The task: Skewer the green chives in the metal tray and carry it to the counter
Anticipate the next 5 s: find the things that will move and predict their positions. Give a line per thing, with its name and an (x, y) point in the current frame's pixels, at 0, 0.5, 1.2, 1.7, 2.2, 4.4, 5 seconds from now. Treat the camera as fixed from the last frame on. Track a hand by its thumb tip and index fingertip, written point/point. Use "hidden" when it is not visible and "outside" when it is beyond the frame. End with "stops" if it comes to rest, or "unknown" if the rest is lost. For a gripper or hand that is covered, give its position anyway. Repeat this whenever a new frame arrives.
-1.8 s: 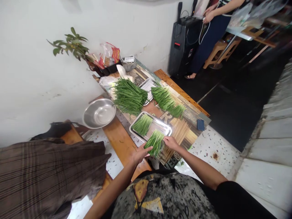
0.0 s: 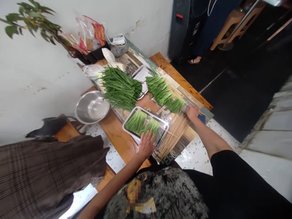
skewered chive bunch: (176, 106) (176, 105) (188, 115) (175, 138) (149, 134) (151, 131) (151, 131)
left hand: (154, 144)/(155, 134) (152, 144)/(153, 133) (151, 144)/(150, 134) (160, 150)/(152, 123) (148, 142)/(147, 137) (141, 143)/(136, 134) (143, 146)/(139, 136)
right hand: (189, 108)/(190, 105) (186, 108)/(185, 109) (190, 124)/(187, 121) (184, 149)/(181, 145) (160, 134)/(159, 138) (164, 80)/(165, 82) (163, 82)/(162, 88)

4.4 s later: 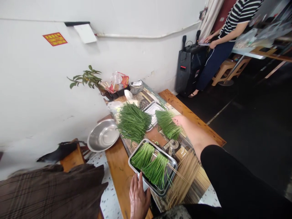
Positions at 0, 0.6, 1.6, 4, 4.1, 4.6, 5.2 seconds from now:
skewered chive bunch: (164, 119) (163, 118) (145, 179) (151, 151) (152, 150) (151, 161) (155, 160)
left hand: (145, 187)/(141, 173) (147, 192)/(144, 177) (126, 165)/(132, 152) (144, 158)/(136, 147) (151, 158)/(140, 146) (151, 150)/(139, 145) (151, 149)/(141, 144)
right hand: (172, 116)/(172, 117) (171, 119)/(170, 124) (168, 192)/(170, 193) (150, 169)/(152, 172) (150, 169)/(152, 172) (158, 159)/(160, 159) (177, 130)/(179, 132)

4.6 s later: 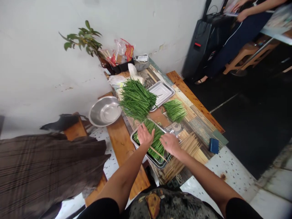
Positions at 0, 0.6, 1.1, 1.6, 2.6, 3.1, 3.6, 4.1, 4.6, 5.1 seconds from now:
skewered chive bunch: (175, 111) (175, 111) (168, 117) (174, 124) (157, 140) (156, 139) (157, 139) (157, 138) (158, 136) (154, 140)
left hand: (154, 129)/(143, 124) (155, 128)/(144, 123) (155, 129)/(144, 123) (144, 123)/(148, 123) (145, 139)/(148, 138) (157, 148)/(151, 138) (161, 151)/(156, 139) (164, 154)/(155, 137) (159, 146)/(148, 132) (160, 140)/(152, 130)
right hand: (162, 138)/(163, 138) (183, 113)/(185, 116) (179, 119)/(180, 123) (189, 140)/(189, 144) (170, 163)/(169, 166) (164, 161)/(166, 165) (166, 162)/(166, 166) (165, 157)/(164, 160) (156, 151)/(156, 151) (185, 125)/(184, 126)

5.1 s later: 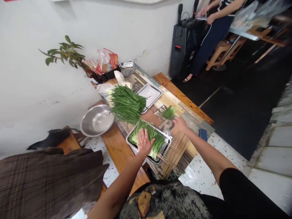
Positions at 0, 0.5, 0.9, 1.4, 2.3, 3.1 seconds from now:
small chive skewer: (169, 113) (168, 112) (168, 108) (149, 140) hidden hidden
left hand: (154, 138)/(145, 130) (155, 138)/(146, 130) (156, 141)/(144, 128) (137, 144)/(134, 138) (153, 141)/(151, 131) (134, 127)/(133, 128)
right hand: (174, 121)/(174, 121) (174, 112)/(176, 114) (169, 116)/(167, 116) (151, 149)/(151, 151) (178, 152)/(177, 157) (169, 151)/(167, 149)

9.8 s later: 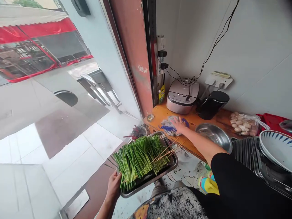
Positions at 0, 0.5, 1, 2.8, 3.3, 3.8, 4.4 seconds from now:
metal tray of chives: hidden (149, 145) (158, 136) hidden hidden (167, 124) (167, 124)
skewered chive bunch: hidden (144, 141) (154, 133) hidden hidden (165, 122) (165, 122)
gray rag: (171, 122) (177, 118) hidden (225, 104) (211, 115) stops
blue cloth: (170, 128) (178, 126) hidden (203, 122) (209, 117) (251, 93) (178, 137)
right hand: (177, 136)/(171, 121) (184, 124)/(180, 123) unknown

